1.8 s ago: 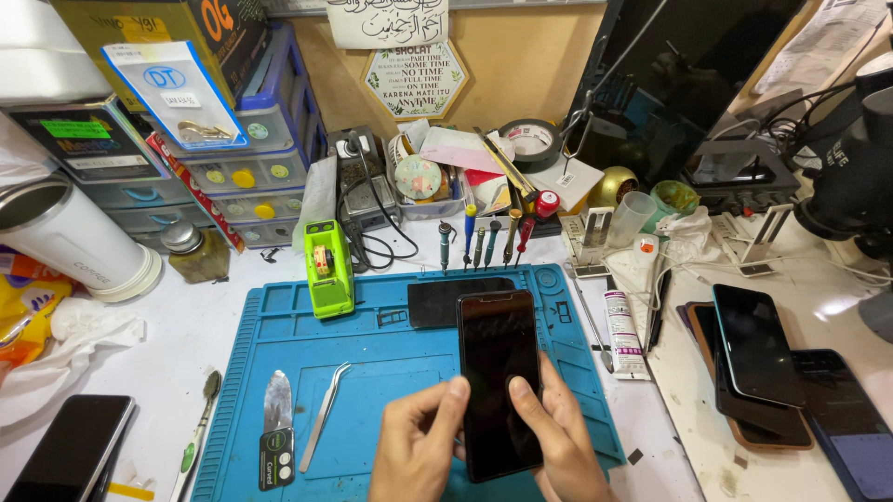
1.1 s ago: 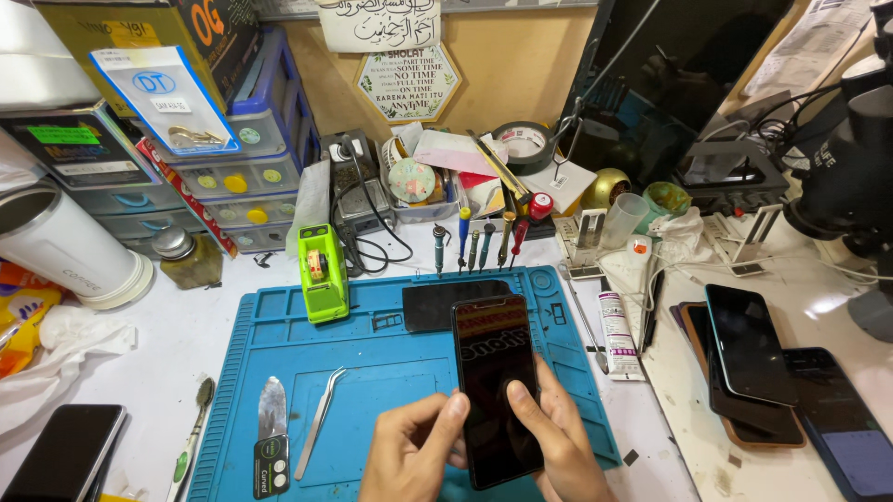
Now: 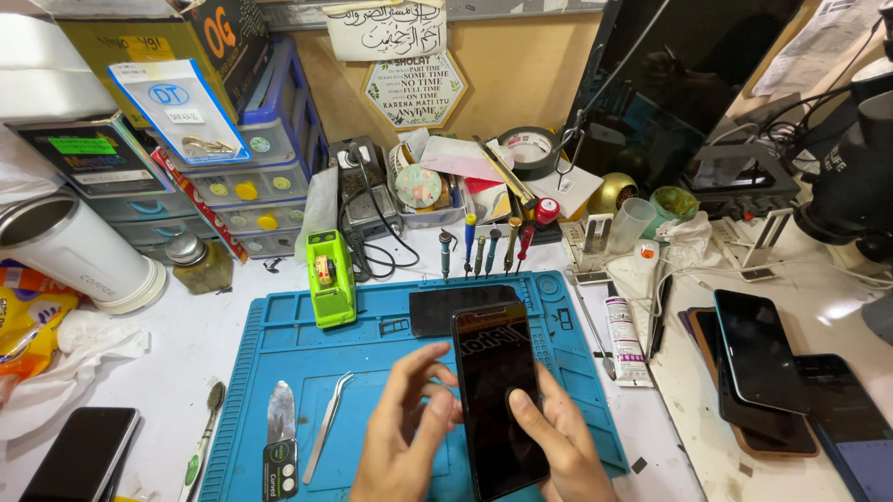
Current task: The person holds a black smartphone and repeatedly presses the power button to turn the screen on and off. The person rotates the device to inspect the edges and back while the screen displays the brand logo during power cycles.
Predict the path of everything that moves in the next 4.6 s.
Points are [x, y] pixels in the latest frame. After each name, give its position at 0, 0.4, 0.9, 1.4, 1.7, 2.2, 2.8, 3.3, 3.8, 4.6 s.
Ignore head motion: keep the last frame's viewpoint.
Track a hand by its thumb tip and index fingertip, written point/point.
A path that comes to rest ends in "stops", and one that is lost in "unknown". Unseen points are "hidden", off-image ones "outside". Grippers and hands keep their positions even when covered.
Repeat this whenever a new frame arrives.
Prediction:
black smartphone: [500, 399] [504, 396] [484, 413] [485, 410] [482, 412] [481, 404] [513, 384] [537, 364] [536, 365] [517, 371]
left hand: [443, 393]/[448, 347] [470, 403]/[481, 394] [436, 375]/[431, 423] [446, 380]/[465, 372] [422, 345]/[423, 393] [491, 365]/[434, 284] [448, 353]/[436, 388] [497, 430]/[505, 415] [492, 421]/[505, 409] [472, 398]/[475, 438]
right hand: [512, 390]/[494, 344] [516, 387]/[496, 352] [498, 410]/[476, 356] [499, 405]/[480, 358] [496, 411]/[481, 356] [499, 409]/[520, 363] [523, 381]/[504, 348] [551, 366]/[528, 344] [548, 366]/[527, 341] [528, 371]/[522, 328]

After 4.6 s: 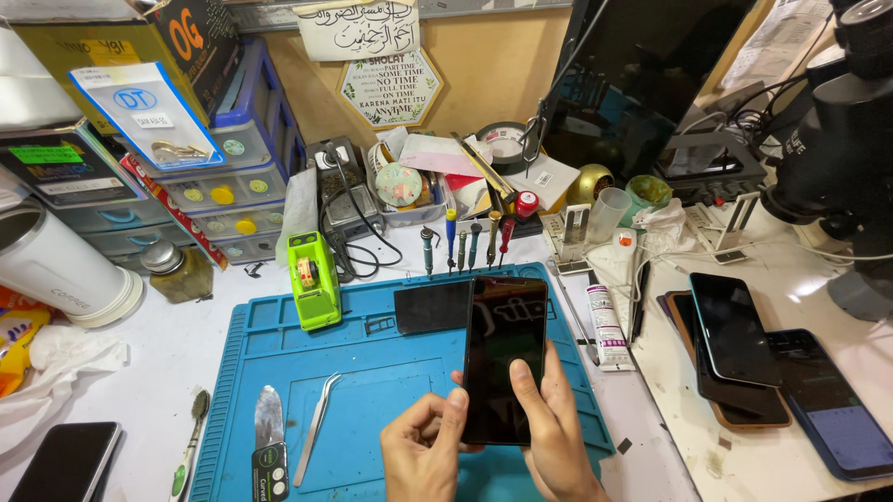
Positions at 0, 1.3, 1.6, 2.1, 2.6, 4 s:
left hand: [461, 390]/[466, 429] [459, 397]/[454, 435] [461, 397]/[455, 438] [468, 419]/[478, 417] [466, 418]/[477, 415] [464, 403]/[474, 425]
right hand: [514, 360]/[507, 319] [514, 367]/[505, 339] [513, 367]/[500, 342] [516, 361]/[496, 340] [515, 366]/[503, 334] [520, 363]/[506, 339]

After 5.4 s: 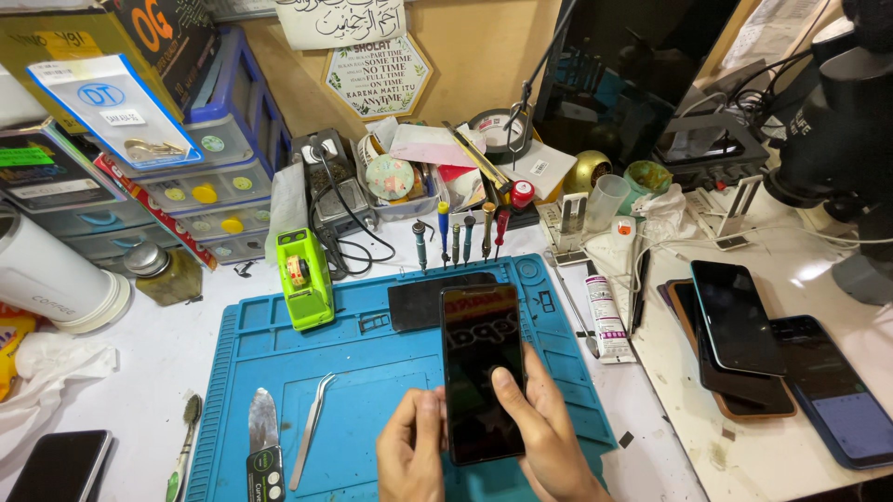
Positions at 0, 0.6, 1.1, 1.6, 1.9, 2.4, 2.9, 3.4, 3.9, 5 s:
black smartphone: [483, 374] [487, 376] [491, 374] [486, 377] [466, 395] [487, 379] [475, 385] [461, 403] [485, 374] [493, 350]
left hand: [426, 391]/[447, 427] [453, 397]/[455, 455] [463, 399]/[466, 444] [449, 396]/[453, 451] [416, 368]/[416, 456] [459, 404]/[464, 445] [473, 406]/[431, 344] [429, 343]/[368, 300] [403, 392]/[387, 360] [492, 429]/[437, 371]
right hand: [496, 367]/[477, 336] [498, 369]/[485, 330] [504, 363]/[485, 329] [499, 370]/[484, 326] [482, 394]/[494, 345] [502, 367]/[480, 331] [489, 378]/[476, 331] [502, 373]/[491, 355] [501, 363]/[492, 329] [504, 350]/[492, 312]

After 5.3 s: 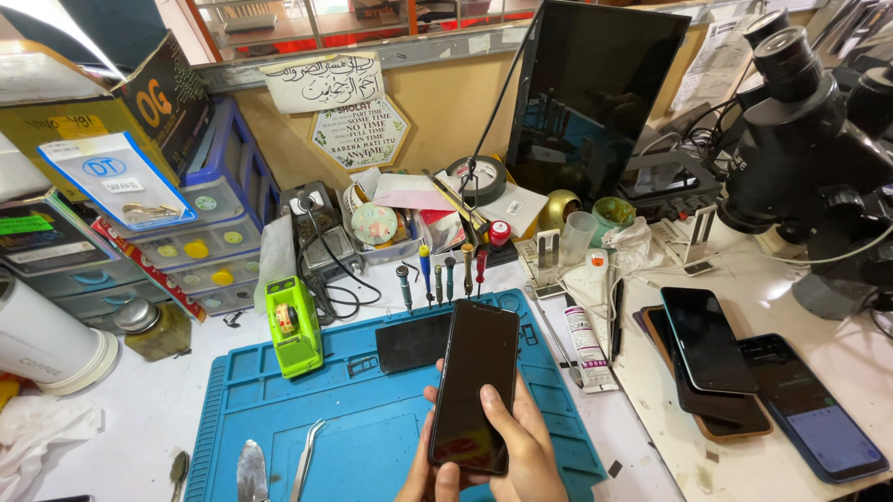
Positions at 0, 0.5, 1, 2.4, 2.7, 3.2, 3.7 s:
left hand: [451, 461]/[432, 417] [490, 468]/[429, 410] [485, 467]/[430, 415] [468, 467]/[428, 417] [474, 469]/[430, 418] [459, 469]/[432, 419] [441, 466]/[439, 422]

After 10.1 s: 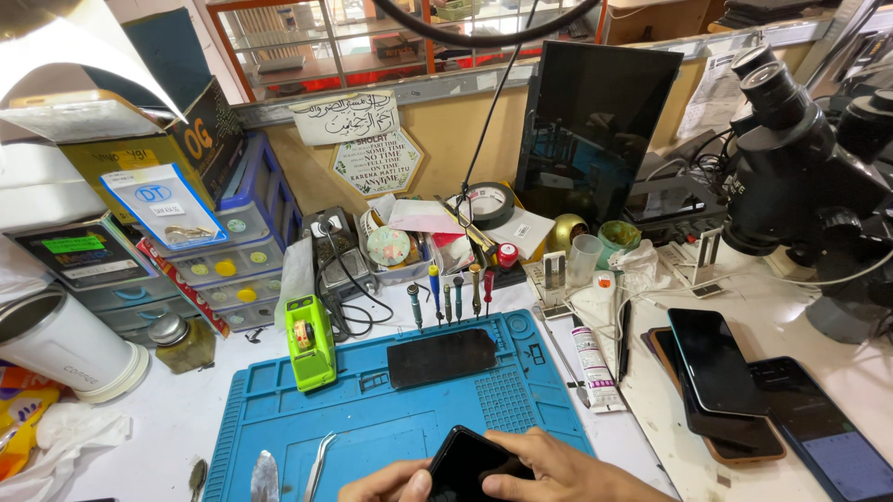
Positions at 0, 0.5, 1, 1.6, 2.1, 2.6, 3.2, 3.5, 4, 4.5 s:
black smartphone: [477, 471] [474, 466] [482, 468] [478, 462] [486, 460] [472, 465] [475, 454] [479, 453] [487, 443] [477, 442]
left hand: [432, 472]/[443, 462] [425, 475]/[443, 446] [446, 449]/[438, 492] [435, 460]/[451, 451] [464, 408]/[424, 459] [420, 474]/[433, 444] [437, 462]/[441, 432] [427, 437]/[446, 428] [459, 459]/[435, 408] [452, 460]/[429, 407]
right hand: [481, 483]/[478, 481] [484, 476]/[481, 472] [482, 482]/[471, 467] [487, 471]/[474, 454] [495, 471]/[488, 421] [473, 468]/[468, 471] [479, 455]/[456, 412] [482, 453]/[452, 418] [489, 439]/[456, 407] [480, 438]/[453, 404]

